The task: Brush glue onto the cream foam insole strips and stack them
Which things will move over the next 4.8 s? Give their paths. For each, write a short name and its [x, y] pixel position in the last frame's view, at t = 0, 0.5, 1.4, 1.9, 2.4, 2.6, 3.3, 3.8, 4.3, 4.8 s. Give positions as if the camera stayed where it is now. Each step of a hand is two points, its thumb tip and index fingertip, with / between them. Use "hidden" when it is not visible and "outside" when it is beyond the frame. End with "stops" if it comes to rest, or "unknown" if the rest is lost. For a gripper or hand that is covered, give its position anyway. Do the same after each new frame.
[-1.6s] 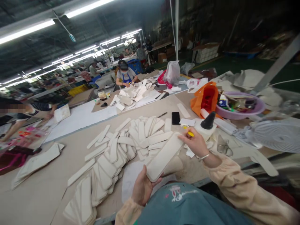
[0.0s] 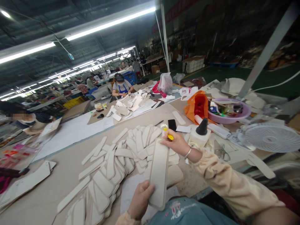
yellow glue brush: [169, 136] [148, 138] [134, 149] [149, 158] [166, 167] [165, 171] [157, 182] [166, 178] [175, 175] [159, 183]
cream foam insole strip: [159, 173] [152, 171] [103, 174] [92, 158] [94, 160] stops
cream foam insole strip: [175, 175] [175, 175] [175, 175] [175, 175] [175, 175] [175, 175] [166, 181] stops
left hand: [155, 185]/[160, 186] [138, 180]/[145, 182] [80, 176]/[87, 173] [81, 153]/[84, 155] unknown
right hand: [161, 142]/[167, 140] [141, 146]/[148, 142] [129, 156]/[135, 153] unknown

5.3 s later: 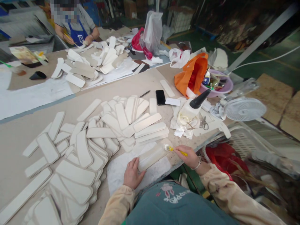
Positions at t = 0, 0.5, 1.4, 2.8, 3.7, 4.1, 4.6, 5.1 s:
yellow glue brush: [176, 151] [166, 151] [169, 157] [167, 155] [169, 151] [151, 168] [152, 166] [158, 163]
right hand: [174, 152]/[172, 153] [166, 150]/[165, 152] [168, 159]/[166, 160] [166, 159]/[166, 161] [168, 152]/[166, 153] [152, 168]/[149, 169] [153, 164]/[151, 165] [158, 162]/[156, 163]

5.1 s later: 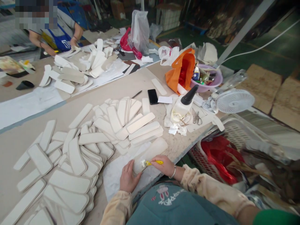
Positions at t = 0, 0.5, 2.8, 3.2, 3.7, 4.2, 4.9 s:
yellow glue brush: [152, 163] [165, 149] hidden [180, 149] [166, 141] [166, 140] [166, 138]
cream foam insole strip: [150, 155] [148, 156] [160, 155] [159, 168] [150, 157] stops
left hand: [139, 172]/[134, 160] [139, 173]/[134, 161] [139, 163]/[142, 166] [142, 180]/[143, 180] [133, 168]/[132, 166] stops
right hand: [152, 162]/[150, 163] [167, 154]/[165, 154] unknown

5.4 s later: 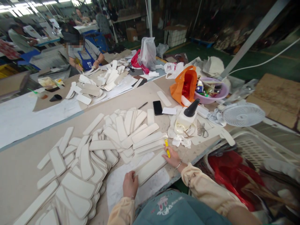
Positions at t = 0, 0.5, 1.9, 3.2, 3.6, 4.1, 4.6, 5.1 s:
yellow glue brush: [167, 148] [167, 145] [176, 142] [190, 121] [187, 123] [187, 125] [176, 147] [172, 154]
cream foam insole strip: [151, 167] [150, 168] [162, 173] [178, 159] [176, 159] [171, 156] [158, 168] [153, 168]
left hand: [136, 176]/[135, 173] [136, 176]/[135, 169] [160, 165]/[159, 163] [181, 184]/[179, 175] [177, 183]/[175, 174] [165, 177]/[162, 173] [146, 181]/[146, 182] [138, 177]/[138, 181]
right hand: [165, 155]/[165, 151] [165, 154]/[165, 152] [168, 157]/[180, 149] [184, 126]/[191, 123] [182, 128]/[189, 126] [181, 130]/[188, 129] [172, 151]/[176, 151] [168, 157]/[170, 157]

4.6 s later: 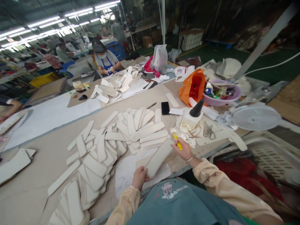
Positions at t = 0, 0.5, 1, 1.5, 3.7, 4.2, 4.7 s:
yellow glue brush: [177, 141] [173, 149] [150, 159] [163, 151] [150, 155] [162, 151] [173, 146]
cream foam insole strip: [159, 158] [156, 161] [156, 161] [152, 163] [141, 161] [107, 159] [79, 151]
left hand: [148, 168]/[148, 170] [142, 166]/[142, 169] [141, 164]/[141, 169] [140, 164]/[140, 168] [106, 170]/[111, 164] [86, 165]/[88, 163] unknown
right hand: [173, 145]/[177, 145] [170, 151]/[172, 151] [150, 167]/[151, 166] [162, 158]/[162, 158] [149, 163]/[156, 159] unknown

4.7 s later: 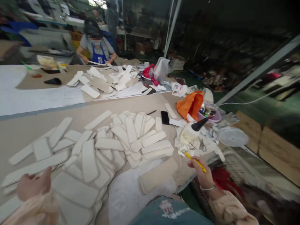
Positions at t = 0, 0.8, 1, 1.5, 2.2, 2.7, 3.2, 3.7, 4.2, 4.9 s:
yellow glue brush: [194, 161] [198, 140] [193, 140] [195, 144] [200, 142] [202, 151] [166, 180] [166, 177] [184, 163] [167, 182]
right hand: [193, 161]/[191, 159] [195, 140]/[193, 140] [192, 140]/[190, 140] [194, 145]/[191, 143] [198, 143]/[194, 140] [200, 152]/[196, 149] [168, 180]/[165, 180] [166, 178]/[163, 176] [185, 163]/[182, 162] [167, 182]/[164, 182]

